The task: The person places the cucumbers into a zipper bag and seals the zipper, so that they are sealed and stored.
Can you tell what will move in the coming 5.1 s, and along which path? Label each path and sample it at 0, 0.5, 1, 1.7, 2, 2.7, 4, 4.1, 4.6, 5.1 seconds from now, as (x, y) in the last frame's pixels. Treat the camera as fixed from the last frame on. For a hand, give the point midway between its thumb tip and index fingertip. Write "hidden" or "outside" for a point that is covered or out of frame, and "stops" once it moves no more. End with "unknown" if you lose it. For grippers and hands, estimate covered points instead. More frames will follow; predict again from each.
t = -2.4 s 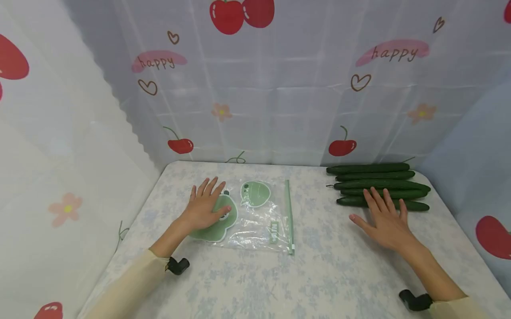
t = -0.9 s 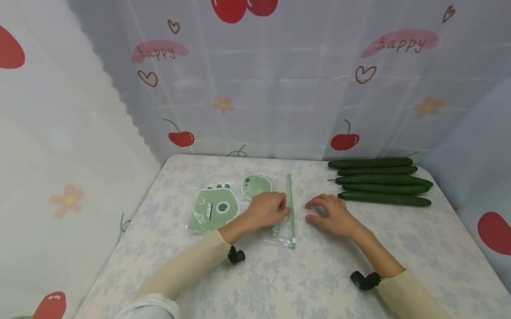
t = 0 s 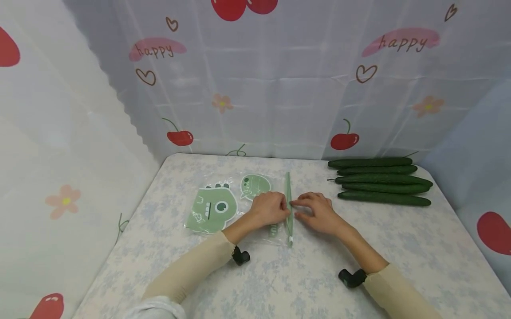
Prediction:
left hand: (287, 211) (283, 207) (280, 204) (272, 197) (270, 195) (274, 197) stops
right hand: (295, 209) (291, 214) (291, 217) (291, 217) (291, 217) (290, 212) (325, 208) (333, 209) (376, 209) (404, 199)

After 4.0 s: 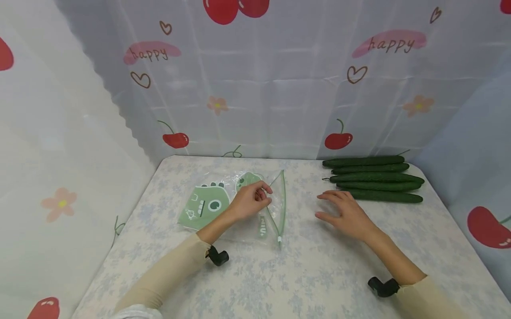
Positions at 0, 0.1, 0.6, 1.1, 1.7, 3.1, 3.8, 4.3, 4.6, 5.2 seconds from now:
straight green cucumber: (377, 196) (377, 196) (377, 196) (377, 196) (379, 195) (379, 197) (337, 196) (314, 203) (298, 204) (278, 202)
right hand: (319, 207) (328, 207) (369, 207) (397, 196) (409, 197) (412, 203) (373, 202) (341, 203) (326, 205) (306, 202)

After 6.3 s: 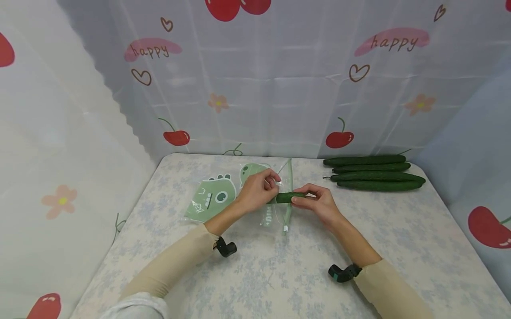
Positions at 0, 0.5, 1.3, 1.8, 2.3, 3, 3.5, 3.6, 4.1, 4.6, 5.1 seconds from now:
straight green cucumber: (271, 198) (267, 200) (254, 213) (248, 215) (244, 220) stops
right hand: (295, 196) (288, 197) (282, 213) (283, 212) (279, 215) (303, 207) (341, 203) (348, 201) (390, 184) (413, 182) (415, 192)

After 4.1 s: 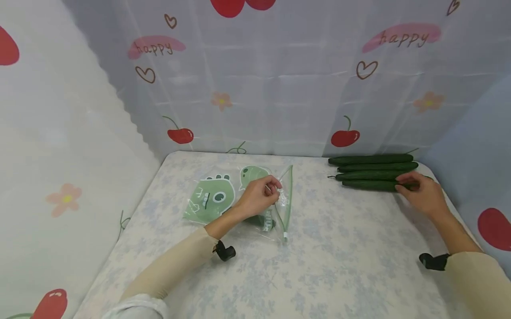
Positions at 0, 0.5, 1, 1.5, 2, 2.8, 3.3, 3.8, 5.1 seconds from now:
tapered green cucumber: (385, 185) (386, 185) (389, 189) (392, 193) (394, 194) (370, 198) (343, 197) (323, 199) (276, 203)
right hand: (397, 184) (421, 182) (423, 193) (427, 198) (437, 200) (411, 203) (383, 203) (354, 201) (299, 203)

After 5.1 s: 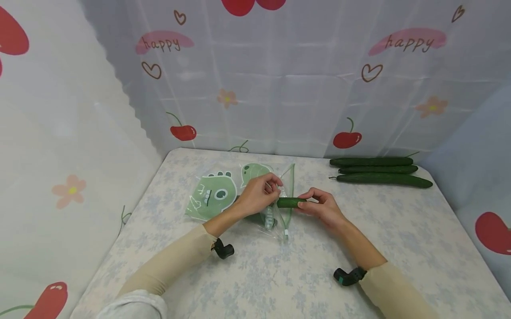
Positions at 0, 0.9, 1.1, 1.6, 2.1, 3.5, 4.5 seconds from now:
tapered green cucumber: (279, 202) (261, 208) (259, 210) (255, 208) (251, 207) stops
left hand: (283, 189) (282, 188) (282, 188) (279, 184) (278, 183) (275, 186) (272, 186)
right hand: (302, 203) (286, 207) (289, 207) (285, 209) (289, 208) (364, 197) (397, 186)

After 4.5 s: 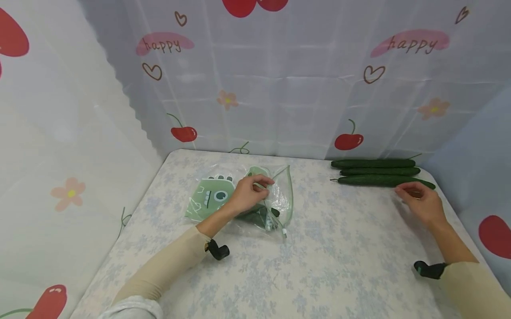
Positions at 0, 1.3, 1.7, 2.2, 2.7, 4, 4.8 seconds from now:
long curved cucumber with stem: (386, 180) (388, 183) (392, 185) (394, 188) (395, 189) (352, 194) (309, 198)
right hand: (400, 189) (427, 192) (431, 195) (442, 200) (448, 206) (403, 205) (355, 203)

